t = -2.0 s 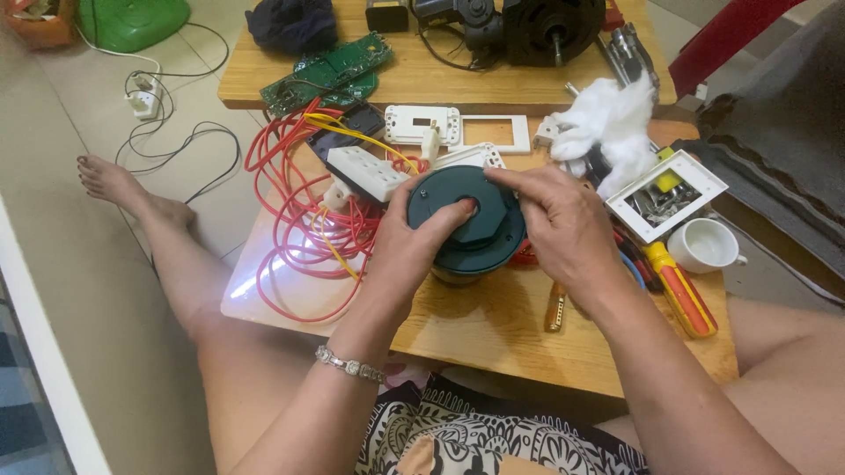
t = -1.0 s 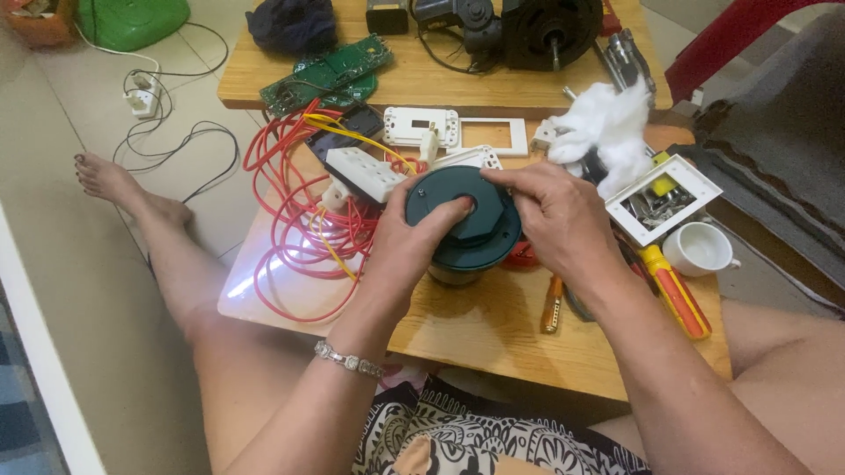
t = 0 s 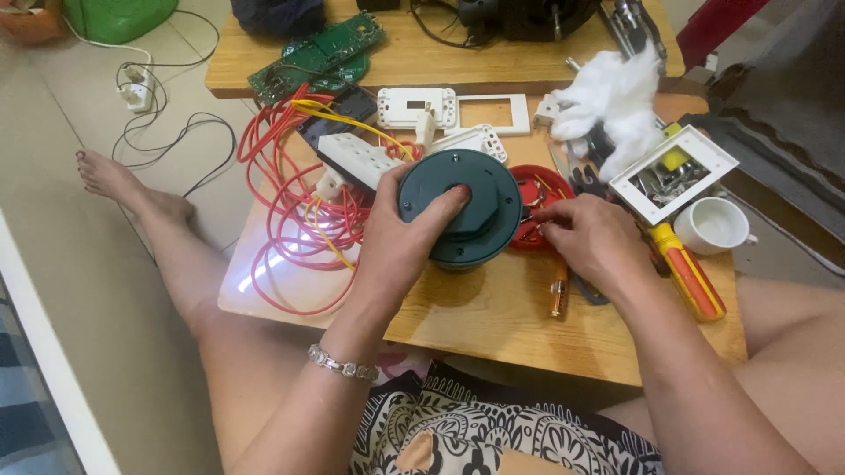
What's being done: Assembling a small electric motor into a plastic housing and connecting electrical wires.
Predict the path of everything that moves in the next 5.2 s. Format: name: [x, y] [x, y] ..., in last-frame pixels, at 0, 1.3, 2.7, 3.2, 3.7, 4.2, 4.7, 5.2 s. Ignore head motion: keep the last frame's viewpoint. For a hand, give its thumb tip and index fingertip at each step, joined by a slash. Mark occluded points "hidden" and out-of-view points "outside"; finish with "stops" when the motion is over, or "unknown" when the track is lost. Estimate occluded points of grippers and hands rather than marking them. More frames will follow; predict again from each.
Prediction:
small silver screw: [533, 219] [536, 190] [505, 170] [507, 194] [507, 196] [507, 197] [509, 196] [508, 187]
right hand: [550, 230]/[539, 223] [544, 197]/[530, 189] [513, 173]/[499, 162] [518, 191]/[511, 181] [515, 198]/[513, 198] [543, 174]/[540, 169] [573, 211]/[567, 202] [550, 224]/[546, 218]

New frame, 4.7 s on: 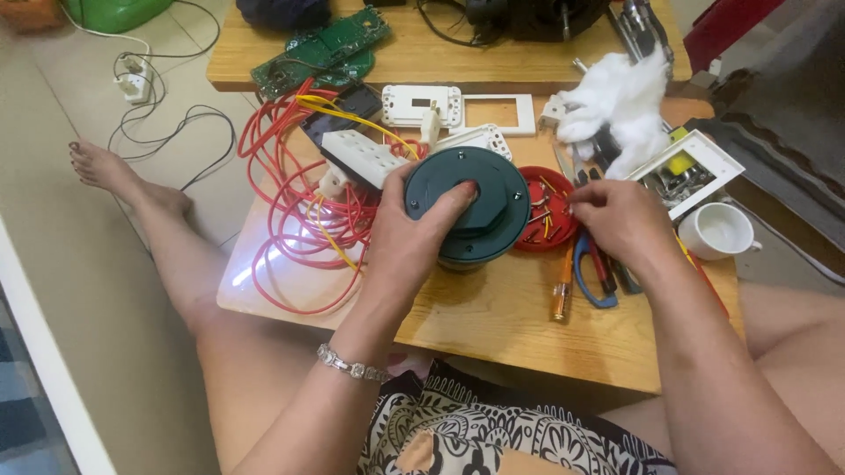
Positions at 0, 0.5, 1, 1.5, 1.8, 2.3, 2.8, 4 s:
small silver screw: [518, 195] [517, 185] [511, 173] [497, 161] [496, 160] [490, 159] stops
small silver screw: hidden hidden [546, 214] [514, 218] [514, 221] [514, 219] [515, 218] [508, 214]
right hand: [577, 212]/[571, 202] [554, 224]/[550, 218] [554, 216]/[553, 211] [525, 215]/[521, 213] [528, 229]/[526, 229] [528, 229]/[533, 227] [519, 223]/[529, 225] [513, 214]/[522, 220]

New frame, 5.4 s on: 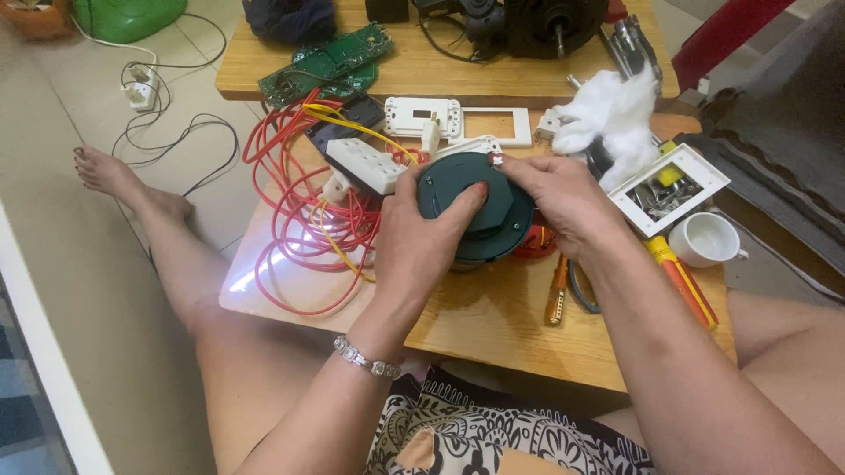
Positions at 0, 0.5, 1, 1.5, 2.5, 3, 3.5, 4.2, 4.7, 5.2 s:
motor in round dark green housing: [474, 208] [473, 207] [477, 212] [476, 220] [475, 220] [443, 207] [456, 183] [462, 169] stops
small orange tester screwdriver: [558, 284] [558, 284] [558, 284] [558, 284] [558, 284] [558, 284] [558, 284] [558, 284] [562, 285] [580, 306]
small silver screw: [491, 162] [490, 162] hidden hidden hidden hidden [499, 162] [506, 144] [504, 150] [502, 143]
small silver screw: [515, 219] [520, 217] [525, 208] [524, 212] [523, 210] [462, 241] [477, 224] [488, 206] stops
left hand: [482, 181]/[424, 170] [482, 183]/[421, 174] [491, 193]/[435, 173] [494, 196]/[448, 171] [491, 188]/[446, 182] [456, 174]/[419, 172] [476, 151]/[418, 147] [483, 133]/[419, 136] [481, 140]/[420, 134] [476, 145]/[417, 138]
right hand: [497, 161]/[501, 176] [520, 157]/[515, 176] [485, 153]/[489, 153] [470, 165]/[482, 163] [467, 162]/[476, 163] [536, 155]/[538, 164] [594, 237]/[594, 234] [591, 254]/[607, 242] [540, 280]/[568, 262] [563, 289]/[581, 263]

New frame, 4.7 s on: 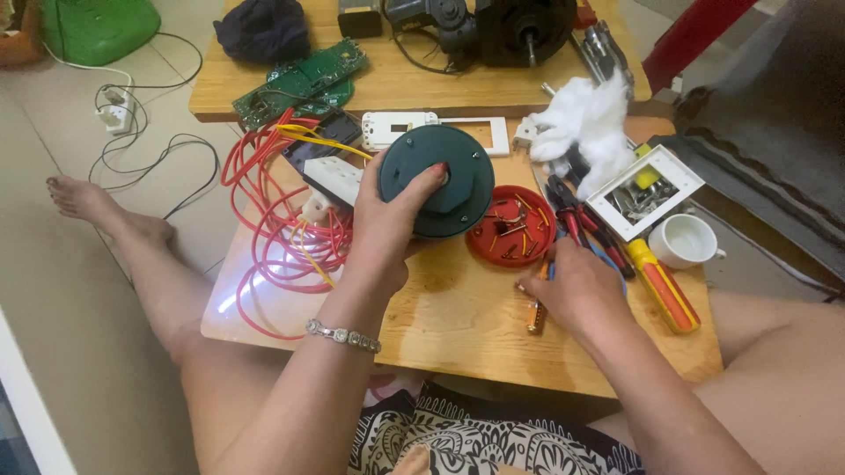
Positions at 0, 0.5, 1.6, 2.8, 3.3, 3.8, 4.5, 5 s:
motor in round dark green housing: [434, 182] [434, 181] [437, 186] [450, 197] [456, 210] stops
small orange tester screwdriver: [540, 288] [561, 307] [519, 224] [493, 151] [502, 156] [492, 160] [496, 154] [500, 155]
small silver screw: [477, 156] [474, 148] [475, 155] [477, 160] [485, 171] [474, 179] stops
small silver screw: [466, 218] [468, 217] [466, 222] [488, 225] [496, 237] [494, 243] [495, 238] [494, 235]
left hand: [450, 147]/[394, 141] [447, 153]/[392, 146] [451, 162]/[393, 148] [467, 173]/[403, 164] [480, 196]/[426, 164] [475, 209]/[417, 180] [475, 201]/[413, 177] [477, 196]/[413, 178]
right hand: [524, 282]/[551, 263] [547, 290]/[564, 263] [497, 143]/[508, 161] [479, 155]/[482, 157] [486, 165]/[487, 163] [475, 170]/[475, 166] [483, 166]/[483, 162] [491, 160]/[489, 167]

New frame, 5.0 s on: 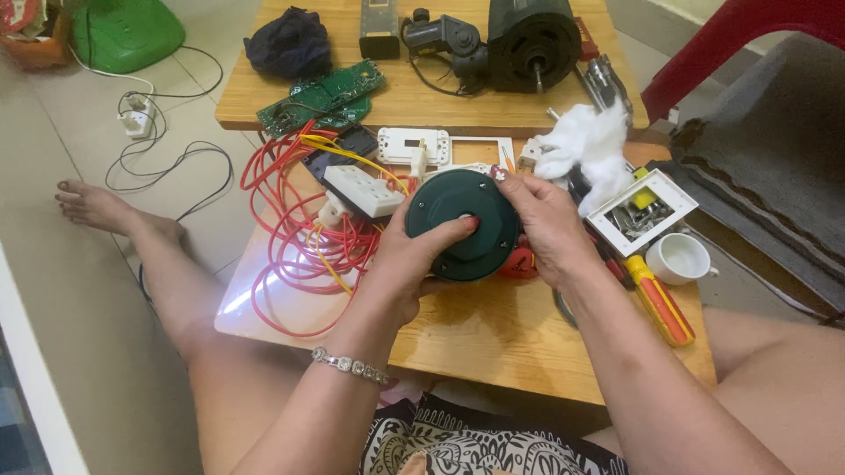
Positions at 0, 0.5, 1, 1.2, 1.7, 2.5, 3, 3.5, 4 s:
motor in round dark green housing: [462, 224] [467, 225] [473, 231] [472, 232] [478, 236] [486, 242] [486, 240] [474, 226] [469, 218]
small orange tester screwdriver: [511, 169] [555, 199] [549, 222] [547, 223] [547, 224] [554, 228] [553, 232] [537, 220] [541, 226]
small silver screw: [483, 186] [492, 192] [500, 195] [500, 194] [507, 200] [518, 208] [517, 207] [508, 196] [505, 193]
small silver screw: [502, 244] [509, 246] [515, 255] [514, 255] [518, 261] [524, 269] [524, 265] [512, 252] hidden
left hand: [489, 206]/[426, 189] [493, 211]/[428, 179] [481, 234]/[449, 191] [482, 235]/[450, 191] [490, 243]/[450, 193] [500, 252]/[459, 192] [499, 251]/[460, 191] [487, 238]/[453, 177] [492, 227]/[450, 167]
right hand: [499, 175]/[497, 182] [557, 222]/[556, 196] [565, 242]/[560, 221] [562, 241]/[558, 222] [562, 244]/[560, 226] [578, 250]/[578, 236] [581, 239]/[566, 249] [558, 233]/[550, 222] [556, 244]/[548, 216]

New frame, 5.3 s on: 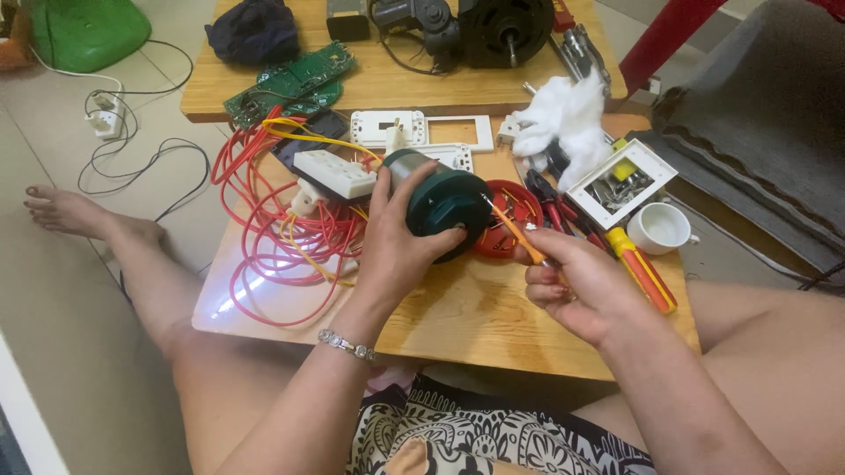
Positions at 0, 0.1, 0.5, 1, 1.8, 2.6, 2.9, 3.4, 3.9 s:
small orange tester screwdriver: [527, 244] [516, 234] [506, 223] [501, 225] [517, 243] [507, 235] [512, 236] [508, 237] [515, 246]
right hand: [525, 229]/[520, 230] [505, 246]/[510, 231] [517, 235]/[504, 221] [512, 239]/[496, 232] [525, 237]/[516, 233] [499, 247]/[506, 235] [516, 251]/[510, 233] [509, 251]/[497, 223] [512, 231]/[502, 231]

